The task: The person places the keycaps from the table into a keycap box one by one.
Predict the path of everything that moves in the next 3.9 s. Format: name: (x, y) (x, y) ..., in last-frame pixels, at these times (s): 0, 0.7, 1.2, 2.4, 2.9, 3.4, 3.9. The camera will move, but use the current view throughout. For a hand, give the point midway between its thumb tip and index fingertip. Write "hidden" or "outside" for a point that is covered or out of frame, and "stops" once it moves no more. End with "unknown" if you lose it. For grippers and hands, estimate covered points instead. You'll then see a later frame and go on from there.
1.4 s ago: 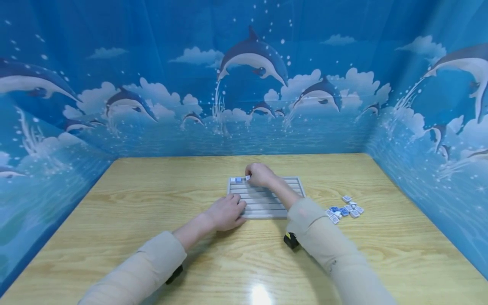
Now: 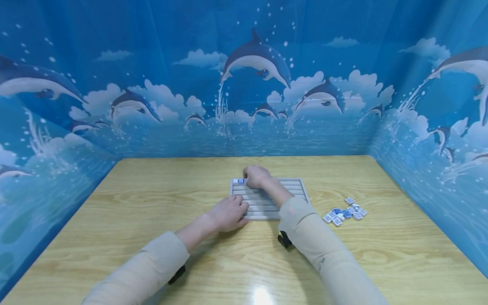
white keycap: (349, 201) (349, 201) (349, 201) (349, 201) (349, 201) (349, 199) (341, 188)
right hand: (245, 181) (247, 181) (258, 177) (338, 189) (347, 201) (348, 198) (340, 189)

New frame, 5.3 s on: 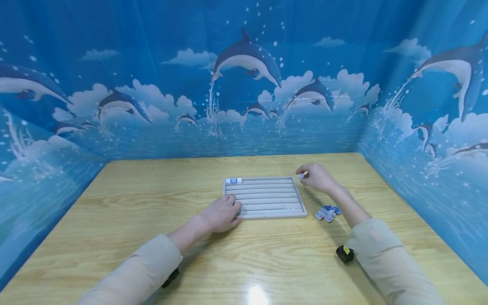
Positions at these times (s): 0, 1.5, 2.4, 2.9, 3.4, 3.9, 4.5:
white keycap: (301, 175) (258, 178) (246, 179) stops
right hand: (299, 177) (256, 179) (246, 181) (245, 182) (243, 182) (245, 181) (266, 179)

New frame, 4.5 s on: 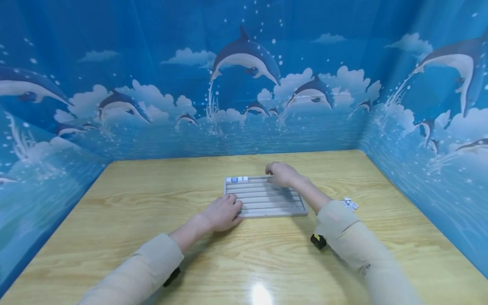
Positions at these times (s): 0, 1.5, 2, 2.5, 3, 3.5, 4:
white keycap: (347, 200) hidden (344, 200) (329, 191) (314, 181) (292, 177) (280, 177)

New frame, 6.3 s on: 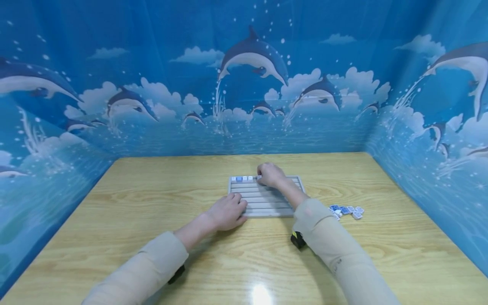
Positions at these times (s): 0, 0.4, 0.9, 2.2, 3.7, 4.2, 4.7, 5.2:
white keycap: (351, 208) (351, 208) (351, 208) (351, 208) (351, 208) (347, 206) (349, 201) (343, 192)
right hand: (257, 179) (256, 180) (256, 179) (256, 178) (345, 204) (349, 209) (350, 205) (342, 194)

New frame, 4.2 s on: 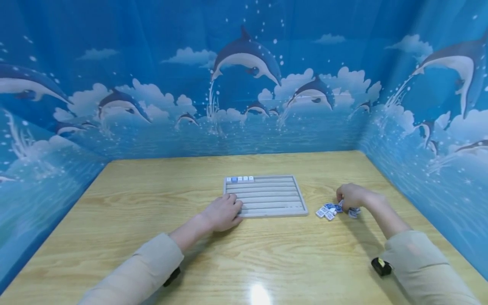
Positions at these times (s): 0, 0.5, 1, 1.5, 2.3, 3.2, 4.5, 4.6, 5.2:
white keycap: (342, 204) (343, 199) (337, 190) (327, 188) (317, 182) (303, 178) (269, 176) (266, 177) (259, 176)
right hand: (344, 207) (344, 203) (336, 193) (326, 189) (314, 181) (298, 180) (265, 178) (263, 178) (256, 176)

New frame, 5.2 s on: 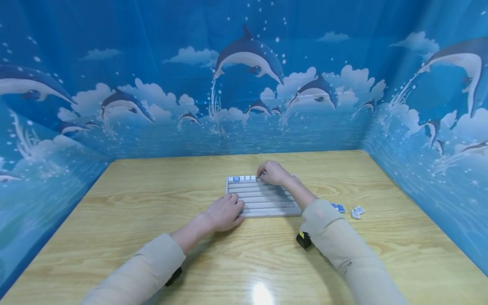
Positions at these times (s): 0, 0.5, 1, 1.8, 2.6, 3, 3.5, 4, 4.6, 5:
right hand: (259, 176) (260, 173) (259, 174) (259, 178) (257, 179) (257, 179) (261, 177) (273, 180) (308, 190) (328, 203)

